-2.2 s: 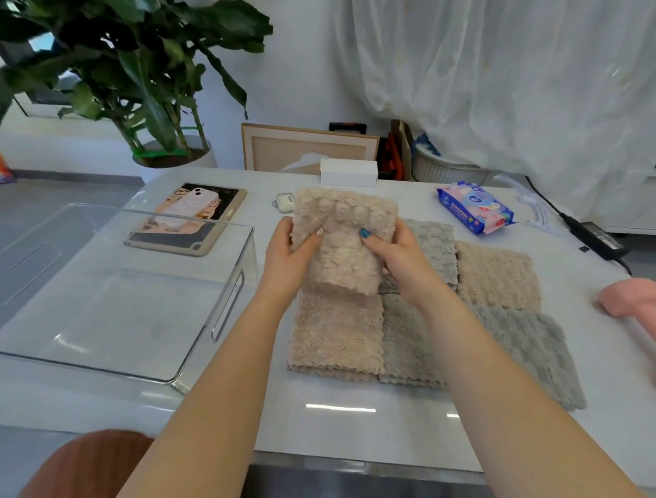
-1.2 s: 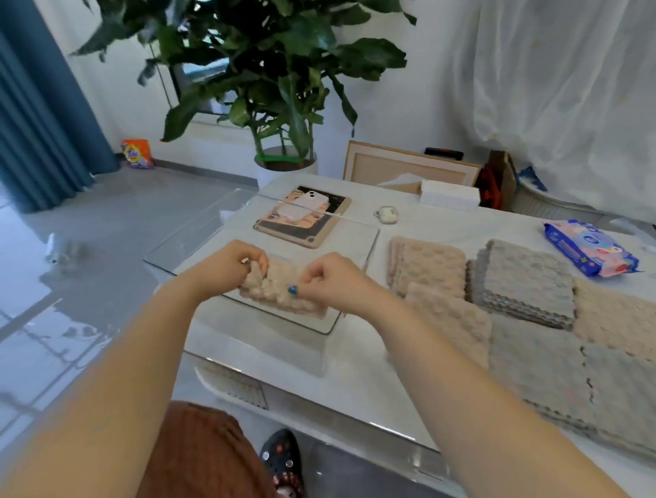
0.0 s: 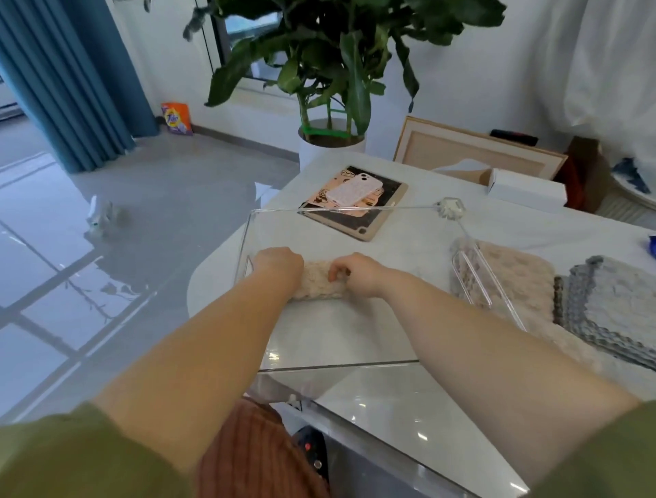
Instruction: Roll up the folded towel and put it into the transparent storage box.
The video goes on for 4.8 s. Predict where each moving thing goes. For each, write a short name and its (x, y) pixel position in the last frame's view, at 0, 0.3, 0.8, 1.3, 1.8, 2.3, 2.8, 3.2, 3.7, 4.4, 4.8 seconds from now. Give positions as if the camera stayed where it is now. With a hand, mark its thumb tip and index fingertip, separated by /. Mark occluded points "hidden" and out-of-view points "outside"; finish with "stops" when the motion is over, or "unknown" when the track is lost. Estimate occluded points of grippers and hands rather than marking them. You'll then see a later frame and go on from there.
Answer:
beige textured towel: (317, 280) (316, 279) (308, 274) (308, 274) (308, 274) (308, 274) (308, 274) (308, 274) (308, 274) (327, 262) (317, 265)
beige textured towel: (569, 347) (569, 347) (569, 347) (543, 364) (599, 365) (605, 315) (333, 269) (311, 312) (302, 308) (309, 315) (306, 302)
left hand: (279, 276)/(284, 270) (281, 270)/(284, 266) (471, 269)/(483, 259) (548, 348)/(487, 308) (578, 379)/(590, 352) (614, 333)/(591, 250) (271, 257)/(296, 260) (284, 308)/(282, 302) (289, 233)/(293, 232) (312, 263)/(303, 256) (282, 266)/(288, 256)
right hand: (353, 280)/(332, 278) (354, 285)/(323, 278) (610, 322)/(576, 306) (568, 369)/(569, 372) (590, 387)/(607, 360) (637, 308)/(597, 270) (383, 278)/(360, 259) (356, 302)/(326, 313) (320, 302)/(320, 307) (335, 315)/(333, 298) (330, 311)/(341, 291)

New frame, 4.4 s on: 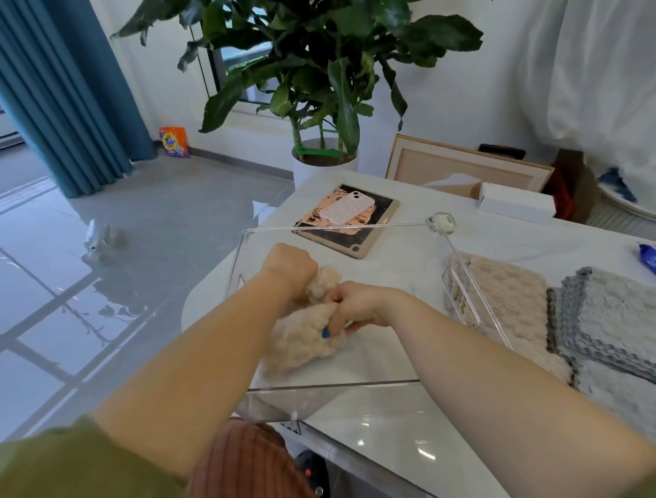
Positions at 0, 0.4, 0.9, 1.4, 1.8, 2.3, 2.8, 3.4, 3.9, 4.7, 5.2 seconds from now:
beige textured towel: (320, 282) (310, 286) (303, 281) stops
beige textured towel: (302, 337) (300, 324) (304, 321) (309, 317) stops
beige textured towel: (543, 361) (543, 361) (543, 361) (543, 361) (521, 385) (591, 389) (537, 347) (321, 337) (299, 333) (298, 374) (292, 362)
left hand: (305, 284)/(297, 277) (276, 287)/(282, 277) (271, 315)/(278, 302) (417, 273)/(426, 279) (552, 401)/(516, 349) (619, 394)/(605, 361) (527, 291)/(500, 266) (266, 315)/(286, 347) (259, 332)/(262, 326) (320, 347)/(322, 332) (303, 353)/(318, 340)
right hand: (329, 336)/(327, 318) (325, 332)/(335, 310) (334, 323)/(328, 320) (538, 300)/(513, 275) (589, 445)/(582, 427) (603, 423)/(568, 389) (563, 375)/(544, 329) (389, 332)/(352, 352) (355, 339)/(310, 337) (473, 298)/(435, 291) (432, 337)/(409, 331)

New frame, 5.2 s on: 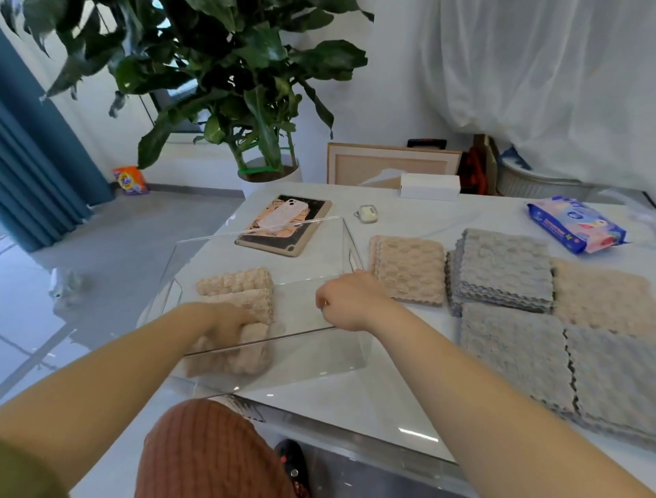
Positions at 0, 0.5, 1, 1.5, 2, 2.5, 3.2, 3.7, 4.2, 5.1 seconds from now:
beige textured towel: (231, 350) (229, 352) (237, 339) stops
beige textured towel: (408, 268) (408, 268) (408, 268) (408, 268) (408, 268) (407, 266) (454, 286) (502, 363) (519, 370) (350, 296)
left hand: (238, 340)/(254, 329) (219, 333)/(236, 320) (210, 345)/(225, 322) (199, 338)/(217, 327) (283, 256)/(280, 259) (449, 300)/(430, 273) (425, 291)/(438, 285) (460, 328)/(485, 341) (482, 350)/(490, 353) (318, 250)/(319, 287)
right hand: (329, 302)/(316, 303) (329, 303)/(319, 308) (332, 303)/(324, 310) (328, 302)/(320, 307) (393, 259)/(381, 249) (499, 357)/(486, 337) (493, 352)/(480, 330) (512, 359)/(500, 351) (544, 350)/(515, 345) (400, 297)/(417, 286)

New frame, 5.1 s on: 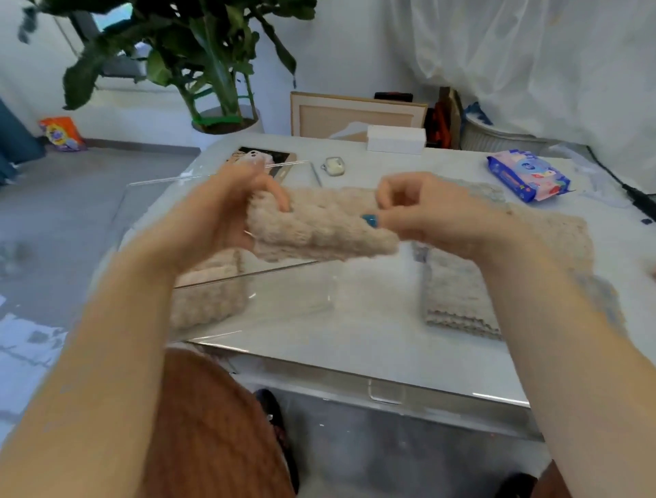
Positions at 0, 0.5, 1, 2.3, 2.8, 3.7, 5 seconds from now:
beige textured towel: (320, 223) (201, 307) (191, 309) (185, 312) (208, 308) stops
beige textured towel: (554, 238) (554, 238) (554, 238) (554, 238) (554, 238) (542, 237) (488, 238)
left hand: (285, 174)/(287, 215) (161, 302)/(174, 312) (157, 320)/(152, 316) (178, 294)/(189, 272) (268, 220)/(279, 222) (537, 261)/(537, 247) (450, 227)/(493, 222)
right hand: (370, 229)/(387, 215) (245, 287)/(227, 306) (228, 302)/(220, 313) (248, 295)/(215, 316) (351, 253)/(318, 245) (583, 244)/(602, 245) (568, 246)/(579, 232)

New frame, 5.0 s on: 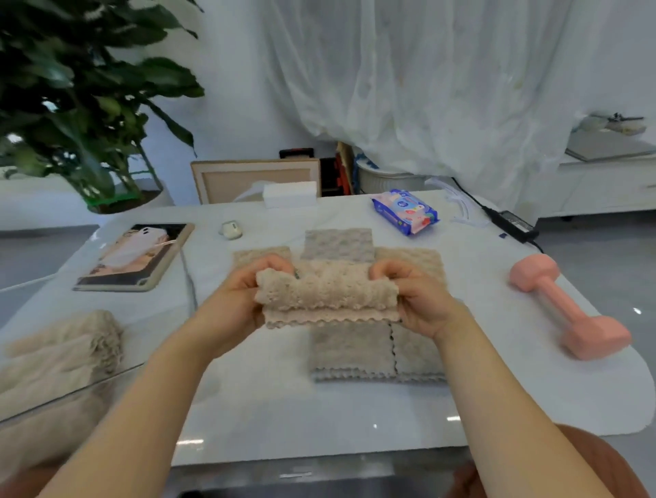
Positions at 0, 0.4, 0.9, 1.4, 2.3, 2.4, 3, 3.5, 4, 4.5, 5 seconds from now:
beige textured towel: (328, 293) (134, 286) (152, 313) (154, 315) (157, 309) stops
beige textured towel: (415, 264) (415, 264) (415, 264) (415, 264) (415, 264) (415, 264) (415, 264) (418, 269) (422, 264) (423, 264) (367, 252)
left hand: (281, 294)/(294, 290) (97, 278)/(92, 295) (116, 327)/(124, 323) (109, 330)/(126, 329) (99, 287)/(115, 279) (113, 255)/(130, 247) (383, 286)/(397, 281) (409, 275)/(394, 261) (420, 265)/(408, 242) (418, 255)/(416, 242) (347, 244)/(358, 232)
right hand: (368, 298)/(374, 283) (183, 265)/(152, 284) (168, 317)/(165, 304) (167, 326)/(170, 315) (153, 315)/(135, 328) (178, 316)/(136, 327) (462, 296)/(443, 288) (445, 285)/(441, 284) (435, 276)/(439, 267) (447, 267)/(444, 258) (395, 267)/(382, 250)

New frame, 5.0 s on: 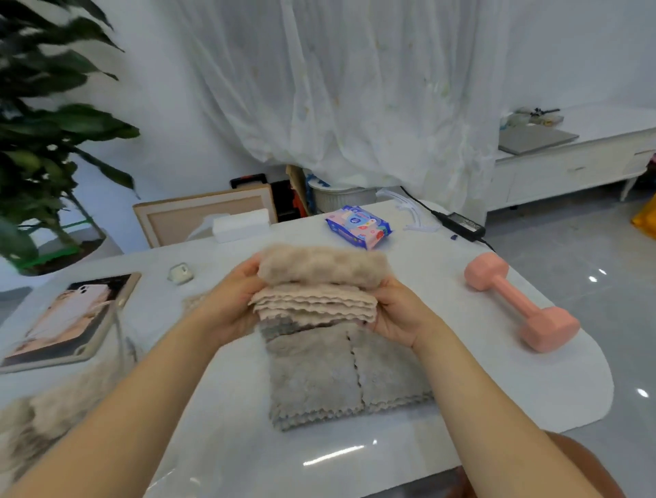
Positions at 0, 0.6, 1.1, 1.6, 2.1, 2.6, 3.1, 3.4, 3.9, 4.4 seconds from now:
beige textured towel: (320, 282) (92, 403) (119, 400) (125, 411) stops
beige textured towel: (216, 314) (216, 314) (216, 314) (216, 314) (216, 314) (216, 314) (222, 327) (208, 291) (84, 306) (36, 374)
left hand: (291, 282)/(302, 268) outside/(36, 438) (32, 423)/(60, 426) (44, 442)/(61, 437) (52, 387)/(77, 385) (185, 303)/(187, 314) (204, 327)/(198, 318) (184, 321)/(192, 317) (61, 295)/(72, 288) outside
right hand: (344, 299)/(330, 282) (98, 377)/(92, 403) (122, 397)/(122, 391) (109, 404)/(119, 395) (154, 312)/(131, 331) (234, 305)/(239, 303) (229, 308)/(234, 305) (223, 288)/(217, 281) (103, 302)/(83, 291) (104, 363)/(41, 363)

